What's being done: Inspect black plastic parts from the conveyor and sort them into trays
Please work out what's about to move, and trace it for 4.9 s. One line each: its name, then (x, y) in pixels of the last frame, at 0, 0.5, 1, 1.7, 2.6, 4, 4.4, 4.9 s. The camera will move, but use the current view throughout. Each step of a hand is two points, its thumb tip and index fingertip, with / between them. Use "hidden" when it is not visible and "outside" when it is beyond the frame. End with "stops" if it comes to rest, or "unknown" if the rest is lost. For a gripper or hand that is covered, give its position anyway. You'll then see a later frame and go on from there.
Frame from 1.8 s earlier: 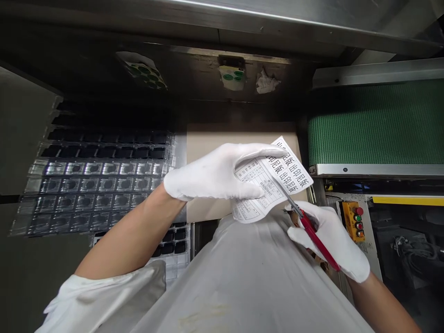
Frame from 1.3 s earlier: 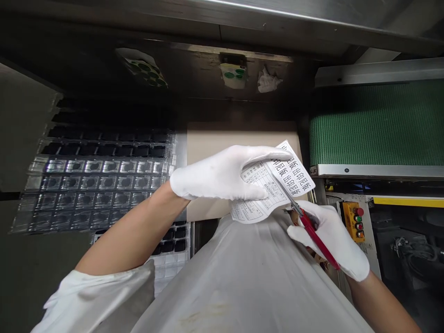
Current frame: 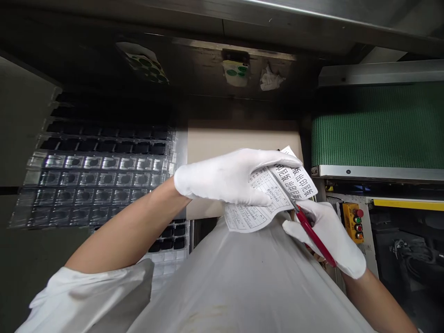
red-handled scissors: (302, 217) (300, 217) (297, 213) (315, 211) outside outside outside outside
printed paper form: (253, 205) (245, 209) (243, 217) (242, 132) outside outside outside outside
paper label piece with large characters: (295, 179) (292, 179) (288, 179) hidden hidden outside hidden hidden
left hand: (269, 199)/(304, 169) (270, 194)/(297, 159) (273, 197)/(300, 158) unknown
right hand: (279, 225)/(306, 227) (278, 226)/(308, 227) (279, 220)/(306, 222) (297, 213)/(291, 202) outside outside (434, 33)/outside (312, 235)/(307, 239)

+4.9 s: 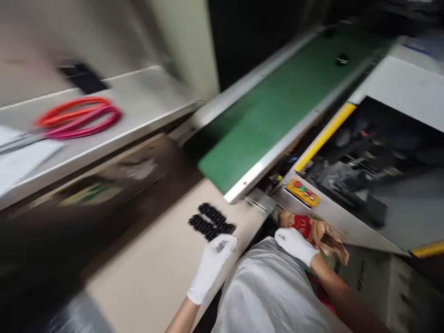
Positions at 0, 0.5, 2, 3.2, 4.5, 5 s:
black plastic part: hidden hidden (381, 150) (356, 162) (162, 290) (162, 290)
black plastic part: hidden hidden (406, 165) (354, 180) (181, 267) (181, 267)
black plastic part: hidden hidden hidden hidden (218, 238) (229, 240)
black plastic part: hidden hidden hidden hidden (231, 222) (240, 224)
left hand: (239, 245)/(239, 246) (349, 170)/(341, 166) (384, 159)/(384, 156) (352, 152)/(360, 168) (220, 247)/(218, 241) (231, 240)/(225, 238)
right hand: (279, 238)/(280, 246) (395, 188)/(395, 189) (388, 165)/(392, 164) (345, 187)/(345, 180) (234, 225)/(229, 219) (240, 228)/(241, 220)

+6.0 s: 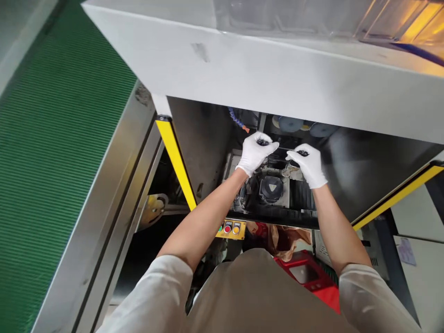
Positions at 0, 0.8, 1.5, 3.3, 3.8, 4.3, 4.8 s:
black plastic part: (264, 142) (261, 151) hidden (266, 148) hidden hidden hidden
left hand: (278, 142)/(270, 143) (276, 157)/(268, 155) unknown
right hand: (290, 151)/(295, 153) (293, 150)/(291, 159) (277, 155)/(285, 162) (292, 184)/(299, 178) (224, 236)/(224, 217) (203, 296)/(209, 292) (200, 284)/(204, 273)

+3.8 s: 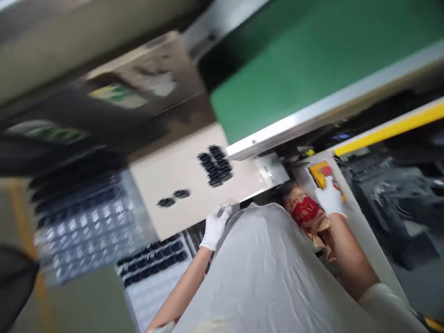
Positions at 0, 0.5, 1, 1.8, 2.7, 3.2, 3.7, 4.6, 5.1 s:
black plastic part: (166, 202) (162, 203) (169, 231) (202, 239) (137, 253) (108, 202) (115, 201) stops
black plastic part: (182, 193) (182, 193) (182, 193) (182, 193) (182, 193) (182, 193) (182, 191) (199, 258) (186, 266)
black air blow gun: hidden hidden hidden (249, 236) (205, 226) hidden hidden (236, 238) (218, 249)
left hand: (230, 208)/(230, 206) (175, 201)/(172, 199) (183, 229)/(187, 222) (208, 232)/(207, 230) (131, 254)/(151, 243) (106, 202)/(105, 206) (176, 197)/(173, 186) (201, 270)/(203, 262) (185, 267)/(185, 261)
right hand: (319, 188)/(329, 177) (276, 200)/(279, 202) (268, 190)/(271, 187) (245, 240)/(257, 241) (201, 240)/(218, 238) unknown

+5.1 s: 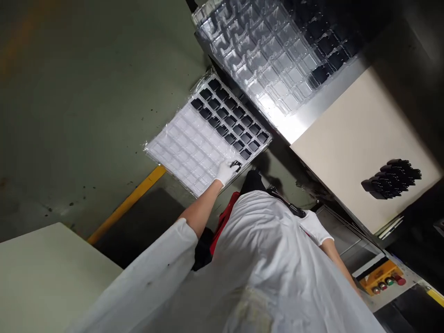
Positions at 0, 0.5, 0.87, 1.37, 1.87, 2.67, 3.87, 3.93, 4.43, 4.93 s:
black air blow gun: (294, 210) (307, 216) (344, 236) hidden hidden hidden hidden hidden hidden hidden
right hand: (300, 214)/(300, 218) (299, 216)/(303, 214) (351, 241)/(354, 248) unknown

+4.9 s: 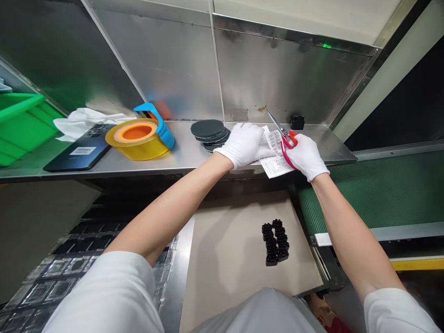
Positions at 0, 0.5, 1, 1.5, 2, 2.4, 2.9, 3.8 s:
red-handled scissors: (286, 140) (314, 147) (312, 232) (296, 274) (302, 265) outside outside outside
paper label piece with large characters: (274, 142) (285, 143) (283, 238) (266, 260) (270, 280) (266, 276) (266, 283) (266, 286)
left hand: (277, 155)/(262, 143) (277, 142)/(277, 113) (277, 226)/(280, 226) (264, 251)/(266, 249) (271, 299)/(278, 270) (263, 306)/(276, 259) (260, 309)/(281, 262) (258, 306)/(282, 264)
right hand: (281, 146)/(286, 148) (300, 151)/(309, 153) (281, 249)/(294, 238) (270, 284)/(278, 276) (278, 273)/(284, 270) outside outside outside

